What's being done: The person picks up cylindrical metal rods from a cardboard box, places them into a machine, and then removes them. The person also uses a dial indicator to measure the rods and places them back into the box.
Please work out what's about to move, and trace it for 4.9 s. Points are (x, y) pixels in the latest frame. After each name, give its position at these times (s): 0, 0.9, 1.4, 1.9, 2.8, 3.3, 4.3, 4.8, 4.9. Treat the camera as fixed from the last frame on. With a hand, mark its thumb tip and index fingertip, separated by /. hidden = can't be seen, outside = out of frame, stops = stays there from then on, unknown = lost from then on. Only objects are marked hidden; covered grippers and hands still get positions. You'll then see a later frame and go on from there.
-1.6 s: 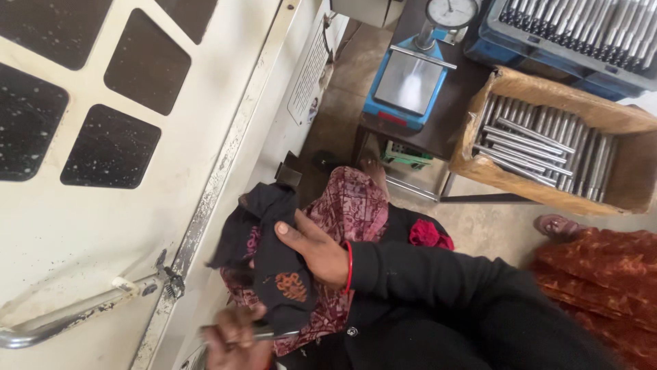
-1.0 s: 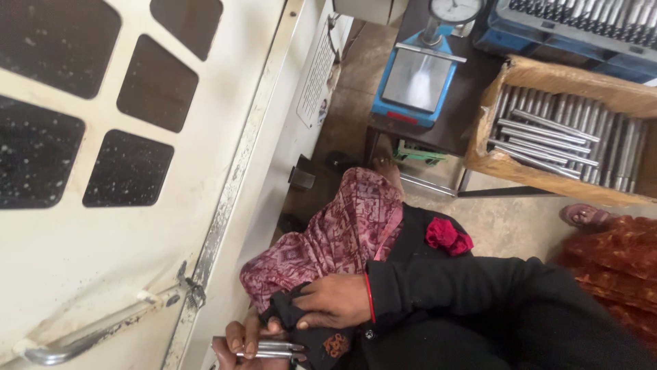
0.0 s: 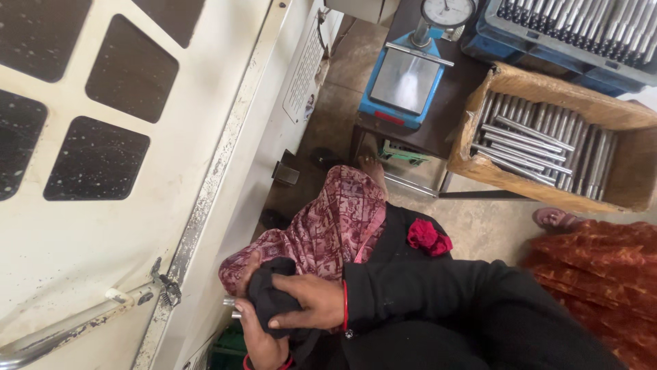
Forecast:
black cloth with orange embroidery: (273, 295) (490, 110) stops
cylindrical steel rod: (232, 302) (320, 277) (281, 273) (367, 184) (414, 138) (428, 161) (64, 304) (73, 290) (68, 295)
cylindrical steel rod: (237, 314) (315, 284) (278, 283) (201, 319) (174, 333) (167, 337) (172, 316) (230, 310) (255, 298)
left hand: (233, 301)/(254, 265) (316, 278)/(312, 262) (289, 277)/(287, 255) (203, 311)/(191, 292) (168, 321)/(167, 314) (165, 325)/(159, 320) (174, 310)/(156, 307) (217, 300)/(221, 291) (249, 284)/(255, 274)
right hand: (278, 329)/(278, 299) (392, 243)/(385, 173) (295, 291)/(281, 268) (369, 181)/(360, 184) (401, 150)/(397, 140) (419, 163)/(418, 154) (63, 323)/(55, 317) (64, 317)/(81, 302) (64, 319)/(80, 304)

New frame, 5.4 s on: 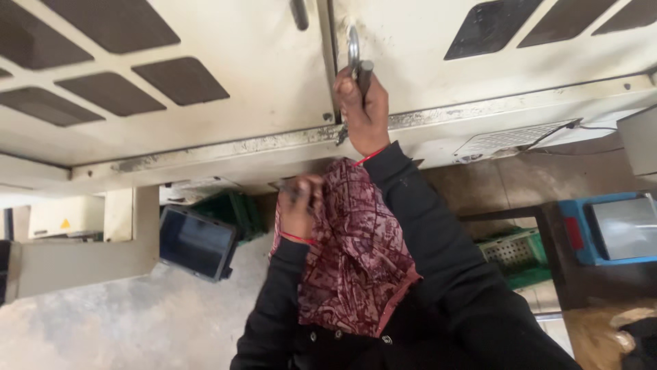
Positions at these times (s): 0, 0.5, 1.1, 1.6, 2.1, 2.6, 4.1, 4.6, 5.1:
cylindrical steel rod: (363, 80) (377, 74) (375, 76) (359, 82) (347, 82) (355, 83) (356, 85) (361, 86) (363, 83)
cylindrical steel rod: (293, 193) outside outside (281, 18) (263, 26) (297, 55) hidden hidden hidden
left hand: (303, 180)/(317, 182) outside outside (311, 7)/(307, 1) outside (309, 4)/outside unknown
right hand: (348, 82)/(339, 85) (363, 77)/(354, 80) (360, 78)/(352, 83) (344, 85)/(336, 83) (330, 86)/(325, 84) (337, 89)/(335, 82) (337, 87)/(330, 87) (342, 91)/(336, 95) (343, 90)/(335, 85)

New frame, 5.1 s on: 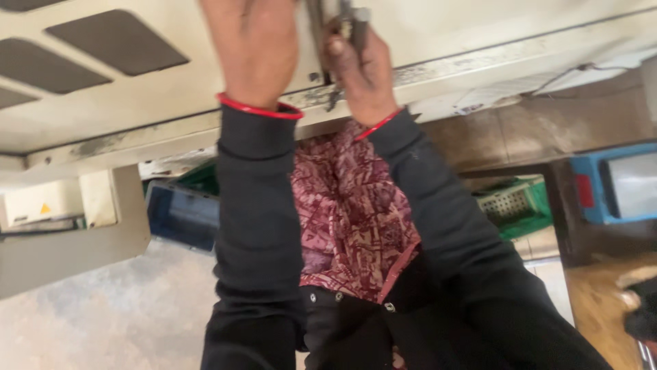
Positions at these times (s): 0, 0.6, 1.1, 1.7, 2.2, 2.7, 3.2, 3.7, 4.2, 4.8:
cylindrical steel rod: (359, 31) (340, 39) (344, 30) (331, 26) (334, 28) (344, 27) (346, 29) (344, 29) (348, 29) (339, 52)
cylindrical steel rod: hidden outside outside outside (218, 13) (242, 5) outside outside outside outside
left hand: outside outside outside outside outside/(216, 3) outside outside outside outside outside
right hand: (336, 42)/(327, 37) (319, 47)/(314, 47) (324, 40)/(318, 37) (314, 35)/(311, 23) (319, 40)/(321, 9) (325, 36)/(323, 33) (327, 37)/(324, 33) (325, 40)/(322, 32) (329, 38)/(325, 33) (320, 51)/(318, 45)

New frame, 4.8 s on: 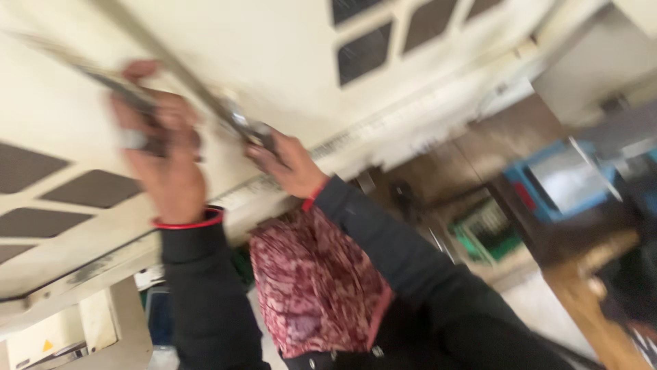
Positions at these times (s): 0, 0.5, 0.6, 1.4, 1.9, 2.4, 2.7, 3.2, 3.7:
cylindrical steel rod: (267, 141) (296, 100) (304, 102) (290, 111) (289, 122) (282, 121) (286, 125) (290, 122) (290, 119)
cylindrical steel rod: (149, 144) (219, 85) (218, 83) (206, 68) (169, 92) (182, 117) (184, 113) (188, 111) (183, 107)
left hand: (172, 104)/(150, 68) (233, 93)/(224, 78) (248, 76)/(232, 63) (223, 66)/(202, 47) (197, 81)/(164, 56) (200, 85)/(180, 54) (196, 68)/(197, 77) (194, 81)/(197, 72) (196, 72)/(193, 62)
right hand: (250, 146)/(248, 140) (286, 117)/(287, 114) (290, 113)/(289, 105) (271, 118)/(274, 115) (275, 129)/(267, 122) (271, 129)/(265, 121) (272, 132)/(266, 125) (277, 128)/(267, 120) (277, 126)/(267, 120)

